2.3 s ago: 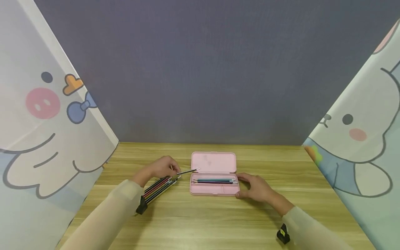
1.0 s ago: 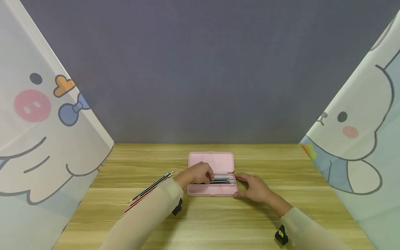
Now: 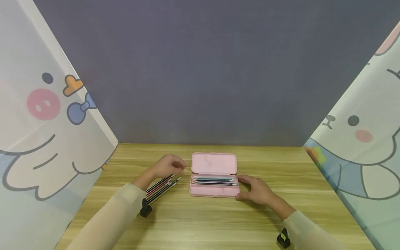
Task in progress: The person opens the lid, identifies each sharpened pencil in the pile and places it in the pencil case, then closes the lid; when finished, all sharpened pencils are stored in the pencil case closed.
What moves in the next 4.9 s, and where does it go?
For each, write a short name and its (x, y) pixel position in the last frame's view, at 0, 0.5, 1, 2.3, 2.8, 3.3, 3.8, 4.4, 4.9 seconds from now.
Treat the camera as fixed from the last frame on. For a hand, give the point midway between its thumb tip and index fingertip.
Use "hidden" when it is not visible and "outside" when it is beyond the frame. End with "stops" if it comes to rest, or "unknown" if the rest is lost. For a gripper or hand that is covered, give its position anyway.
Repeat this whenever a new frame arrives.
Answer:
black pencil: (154, 187) (154, 187) (154, 187) (151, 184) (163, 177) (196, 176) (214, 180) (217, 183) (217, 183)
left hand: (183, 172) (158, 179) (154, 185) (150, 187) (162, 178) (198, 177) (214, 183) stops

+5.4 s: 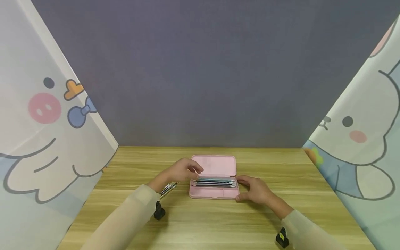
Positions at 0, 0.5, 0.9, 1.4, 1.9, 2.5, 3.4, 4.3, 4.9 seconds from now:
dark green pencil: (155, 189) (155, 189) (155, 189) (155, 189) (156, 187) (157, 183) (205, 179) (214, 182) hidden
left hand: (199, 177) (165, 179) (154, 187) (153, 189) (153, 190) (152, 189) (195, 183) (211, 187) (190, 176)

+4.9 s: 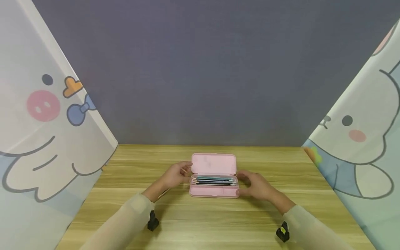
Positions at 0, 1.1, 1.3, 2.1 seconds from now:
pink pencil case: (214, 176) (214, 176) (214, 176) (214, 185)
left hand: (190, 175) (190, 179) (190, 179) (191, 184)

